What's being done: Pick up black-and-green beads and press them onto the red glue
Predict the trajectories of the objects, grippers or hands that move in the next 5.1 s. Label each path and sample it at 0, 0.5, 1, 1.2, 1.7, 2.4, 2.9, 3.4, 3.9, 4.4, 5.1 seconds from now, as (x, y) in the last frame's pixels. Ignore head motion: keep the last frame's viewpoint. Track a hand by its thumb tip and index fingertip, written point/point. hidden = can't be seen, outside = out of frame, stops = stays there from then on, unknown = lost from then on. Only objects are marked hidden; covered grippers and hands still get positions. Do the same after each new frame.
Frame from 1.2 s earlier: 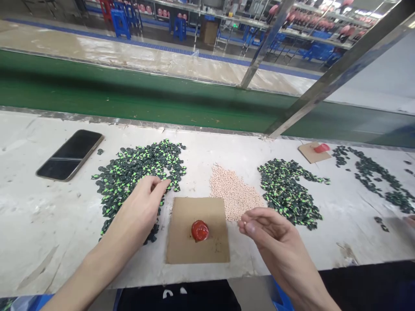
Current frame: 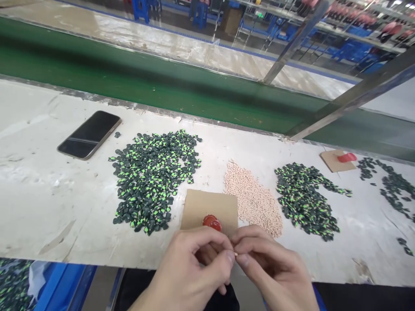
black-and-green bead: hidden (193, 233) (195, 233) (199, 232) (226, 250) (226, 251) (229, 252) (235, 259) hidden hidden hidden
black-and-green bead: hidden hidden hidden hidden hidden hidden hidden hidden hidden (156, 218) (169, 212)
tiny pale pink piece: (235, 254) (227, 238) (222, 233) (226, 235) (236, 251) (232, 250) (229, 248) hidden hidden hidden hidden
left hand: (231, 258)/(234, 267) (190, 237)/(201, 233) (191, 233)/(203, 233) (195, 235)/(206, 232) (228, 253)/(229, 250) (230, 247)/(223, 246) (233, 249)/(224, 253) (239, 257)/(232, 256) (157, 230)/(171, 219) (159, 211)/(158, 205) (165, 208)/(161, 204)
right hand: (234, 253)/(233, 261) (233, 237)/(228, 245) (227, 233)/(220, 238) (229, 234)/(225, 241) (237, 253)/(236, 254) (227, 253)/(225, 251) (222, 260)/(230, 248) (232, 263)/(235, 259) (315, 199)/(310, 203) (251, 197)/(242, 195) (264, 194)/(254, 196)

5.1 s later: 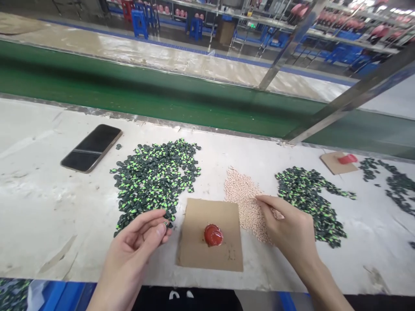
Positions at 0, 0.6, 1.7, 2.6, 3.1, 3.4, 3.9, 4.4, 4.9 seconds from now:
black-and-green bead: (169, 225) hidden (198, 244) (223, 259) (228, 269) (229, 275) (227, 265) (247, 264) hidden
tiny pale pink piece: hidden hidden (226, 243) (240, 261) (235, 268) (232, 265) (228, 259) (249, 259) hidden
left hand: (166, 222)/(162, 216) (230, 258)/(251, 259) (194, 247)/(204, 241) (221, 263)/(225, 258) (228, 267)/(234, 267) (230, 271)/(230, 271) (228, 261)/(225, 266) (232, 264)/(245, 262) (185, 188)/(189, 195)
right hand: (265, 202)/(255, 203) (250, 258)/(259, 257) (231, 244)/(224, 250) (240, 258)/(239, 265) (233, 265)/(234, 273) (230, 273)/(230, 281) (224, 268)/(235, 252) (240, 261)/(243, 260) (311, 206)/(305, 210)

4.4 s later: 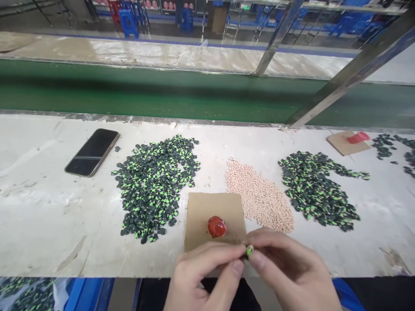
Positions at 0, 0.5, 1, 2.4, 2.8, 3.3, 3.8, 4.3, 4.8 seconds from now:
black-and-green bead: hidden hidden (189, 180) hidden (217, 249) (204, 239) (209, 242) (233, 253) (234, 259)
tiny pale pink piece: hidden hidden hidden (249, 248) (240, 246) (227, 234) (238, 238) (246, 253) hidden
left hand: (233, 253)/(246, 250) (186, 183)/(191, 190) (185, 181)/(189, 181) (235, 246)/(248, 255) (214, 251)/(221, 248) (200, 242)/(209, 238) (207, 245)/(215, 242) (234, 250)/(234, 250) (236, 257)/(232, 255)
right hand: (242, 249)/(245, 248) (317, 190)/(311, 194) (265, 195)/(254, 202) (248, 245)/(247, 251) (242, 241)/(239, 252) (236, 232)/(225, 237) (240, 235)/(237, 243) (245, 250)/(244, 255) (241, 256)/(235, 263)

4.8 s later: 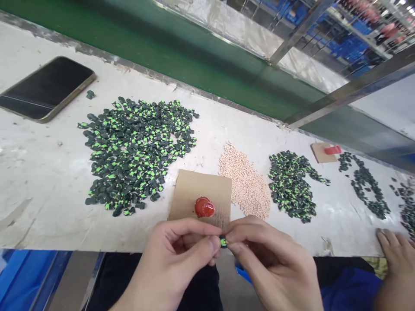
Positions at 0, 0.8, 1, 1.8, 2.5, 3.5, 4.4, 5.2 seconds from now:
left hand: (228, 241)/(224, 239) (236, 244)/(222, 245) (213, 233)/(210, 225) (121, 207)/(155, 183) (174, 201)/(157, 205) unknown
right hand: (228, 238)/(224, 246) (217, 251)/(222, 249) unknown

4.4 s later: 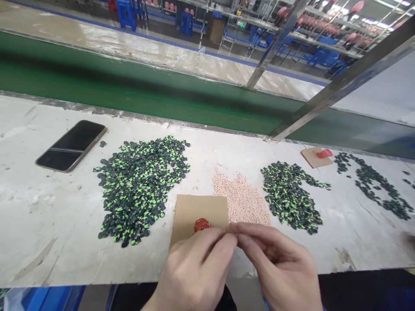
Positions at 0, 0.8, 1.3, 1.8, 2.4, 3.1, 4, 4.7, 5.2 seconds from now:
black-and-green bead: hidden hidden (184, 241) (182, 238) (214, 256) (215, 263) hidden hidden hidden
tiny pale pink piece: hidden hidden (214, 238) (214, 237) (227, 256) (220, 262) hidden hidden hidden
left hand: (224, 241)/(237, 240) (202, 254)/(220, 265) (182, 243)/(188, 240) (180, 240)/(189, 236) (212, 253)/(212, 253) (219, 263)/(216, 262) (200, 251)/(204, 239) (138, 212)/(157, 211) (157, 207)/(165, 201)

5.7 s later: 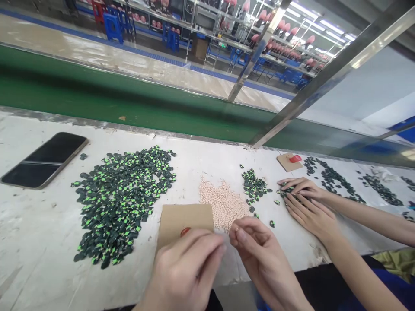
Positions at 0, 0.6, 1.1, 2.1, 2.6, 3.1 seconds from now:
black-and-green bead: hidden hidden hidden (188, 257) (201, 265) (203, 272)
tiny pale pink piece: hidden (224, 255) (207, 265) (208, 252) (209, 264) (206, 270)
left hand: (212, 244)/(231, 248) (209, 253)/(224, 262) (178, 271)/(191, 267) (186, 263)/(188, 254) (198, 265)/(200, 262) (200, 270)/(204, 272)
right hand: (237, 230)/(237, 227) (225, 257)/(224, 254) (207, 260)/(206, 268) (208, 250)/(207, 255) (210, 265)/(208, 266) (203, 270)/(202, 278)

